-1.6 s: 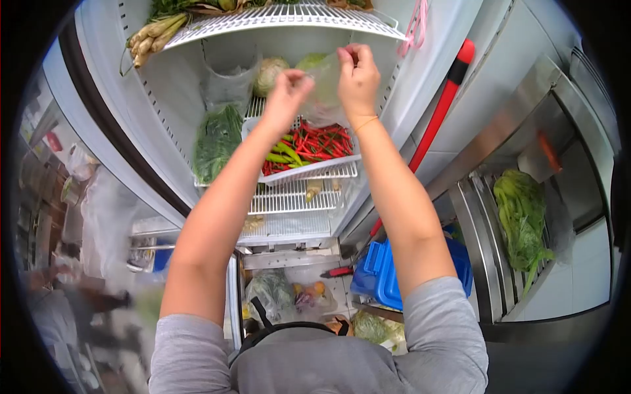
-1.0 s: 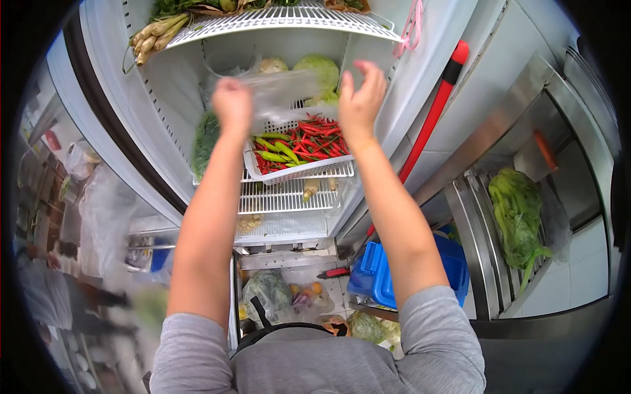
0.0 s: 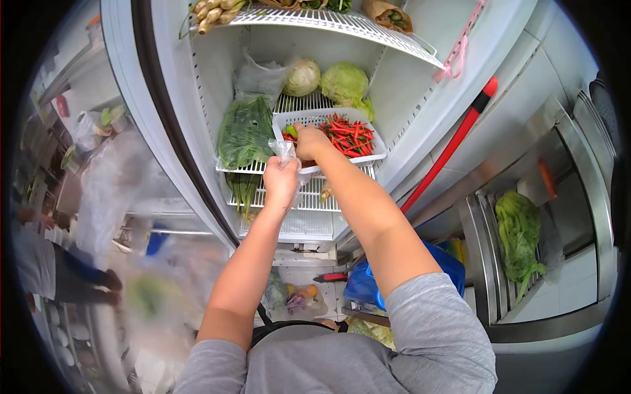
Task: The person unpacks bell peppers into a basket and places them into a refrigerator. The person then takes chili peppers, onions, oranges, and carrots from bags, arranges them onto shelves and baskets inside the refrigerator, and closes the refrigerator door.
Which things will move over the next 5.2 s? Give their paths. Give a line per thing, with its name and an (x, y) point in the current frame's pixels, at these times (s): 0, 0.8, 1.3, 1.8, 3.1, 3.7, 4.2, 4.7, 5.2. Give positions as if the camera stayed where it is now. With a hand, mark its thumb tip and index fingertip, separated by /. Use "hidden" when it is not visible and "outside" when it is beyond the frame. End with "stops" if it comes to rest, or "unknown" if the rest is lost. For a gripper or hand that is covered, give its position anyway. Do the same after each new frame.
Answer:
small clear plastic bag: (283, 155) (277, 151) (275, 149) (277, 150) (266, 129) (280, 123) (247, 117) (187, 307) (197, 311)
handful of green chili peppers: (292, 133) (352, 112) (356, 121) (356, 121) (344, 112) (350, 109) (295, 140) stops
left hand: (294, 161)/(289, 158) (286, 157)/(282, 156) (283, 157)/(281, 154) (285, 156)/(281, 155) (306, 148)/(308, 137) (310, 147)/(304, 141) (272, 135)/(268, 128) (199, 311)/(199, 307) (196, 320)/(196, 314)
right hand: (301, 156)/(298, 127) (335, 137)/(347, 119) (296, 168)/(291, 134) (296, 161)/(298, 153) (359, 106)/(358, 106) (359, 105)/(360, 104) (337, 91)/(339, 85) (318, 257)/(315, 249) (324, 212)/(327, 206)

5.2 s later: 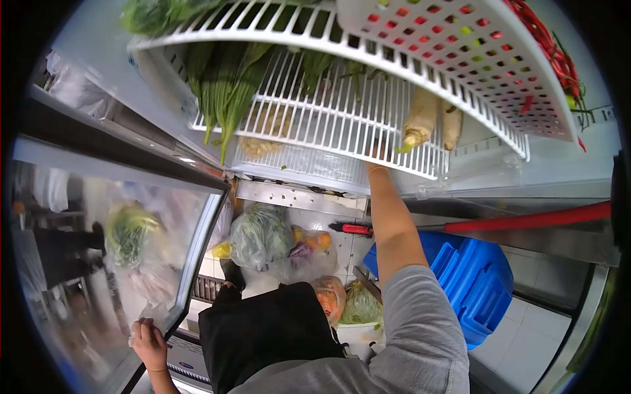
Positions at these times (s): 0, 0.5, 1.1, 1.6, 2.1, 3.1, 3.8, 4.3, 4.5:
small clear plastic bag: (151, 315) (117, 334) (72, 357) (71, 364) hidden hidden hidden hidden hidden
large clear plastic bag: (311, 256) (311, 256) (311, 256) (311, 256) (311, 256) (324, 265) (305, 258) (307, 259) (309, 262)
bag of red onions: (301, 254) (301, 254) (301, 254) (301, 254) (301, 254) (301, 254) (301, 254) (312, 253) (313, 252)
left hand: (152, 329)/(149, 321) (143, 334)/(144, 329) (82, 371)/(79, 369) unknown
right hand: (368, 149)/(375, 141) (384, 269)/(388, 264) unknown

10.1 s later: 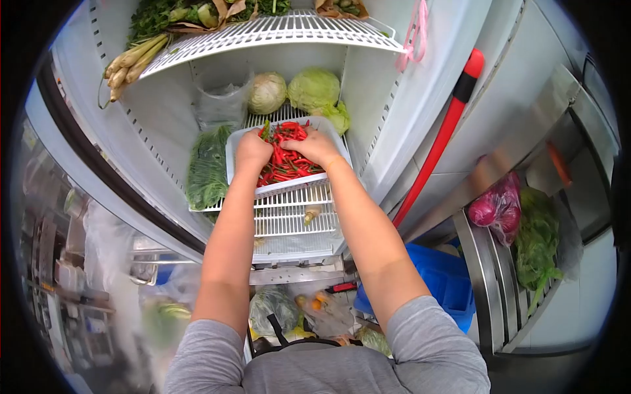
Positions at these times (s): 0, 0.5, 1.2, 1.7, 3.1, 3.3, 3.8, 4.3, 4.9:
large white chili basket: (287, 156) (287, 156) (288, 159) (288, 170) hidden hidden hidden hidden hidden
handful of green chili peppers: (265, 132) (264, 139) (258, 165) (247, 183) hidden hidden hidden hidden hidden
pile of red chili peppers: (288, 158) (295, 157) (290, 158) (297, 169) hidden hidden hidden hidden hidden
left hand: (267, 142)/(263, 136) (260, 152)/(257, 141) (260, 158)/(260, 136) (207, 208)/(180, 176) (195, 337)/(190, 330) (188, 336)/(184, 328) (185, 331)/(179, 323) (177, 333)/(174, 320) (182, 338)/(178, 330)
right hand: (281, 145)/(302, 134) (304, 144)/(305, 127) (320, 151)/(322, 139) (341, 199)/(351, 193) unknown

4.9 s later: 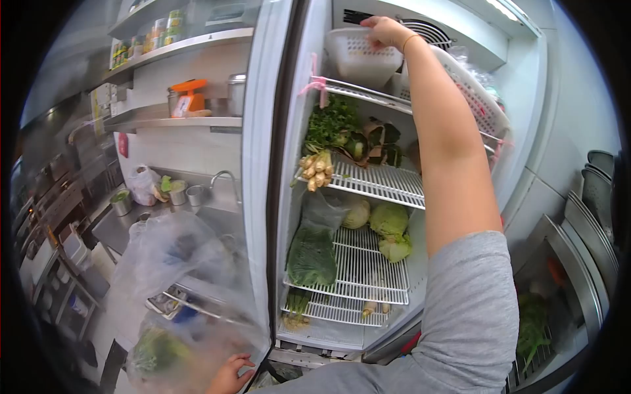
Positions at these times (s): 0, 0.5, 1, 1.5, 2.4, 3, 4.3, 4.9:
small white fruit basket: (364, 56) (362, 65) (361, 69) (368, 48) (397, 314) (378, 266) hidden hidden
left hand: (255, 373)/(254, 366) (248, 372)/(247, 365) (245, 369)/(244, 362) (245, 367)/(244, 361) (330, 299)/(355, 295) (347, 309)/(340, 293) (293, 392)/(296, 388) (314, 384)/(316, 381)
right hand: (365, 33)/(365, 22) (371, 59)/(379, 51) (381, 53)/(380, 47) (398, 10)/(398, 8) (460, 304)/(469, 303) (408, 280)/(406, 270) outside (318, 390)/(318, 390)

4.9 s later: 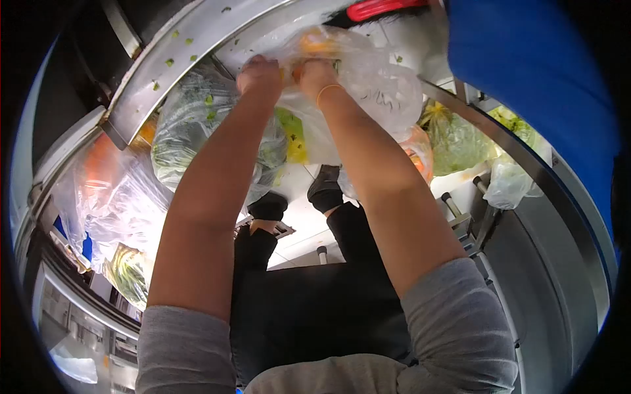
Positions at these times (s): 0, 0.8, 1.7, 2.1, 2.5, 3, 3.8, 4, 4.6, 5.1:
large clear plastic bag: (355, 84) (336, 68) (307, 84) hidden hidden hidden hidden hidden hidden hidden
yellowish orange with green patch: (267, 79) (277, 71) (258, 99) hidden hidden hidden hidden hidden hidden hidden
orange with sticker: (315, 42) (281, 38) (363, 105) hidden hidden hidden hidden hidden hidden hidden
left hand: (272, 75)/(271, 63) (282, 84)/(272, 60) (279, 138)/(274, 75) unknown
right hand: (297, 76)/(298, 75) (280, 51)/(293, 32) (390, 112)/(350, 96) unknown

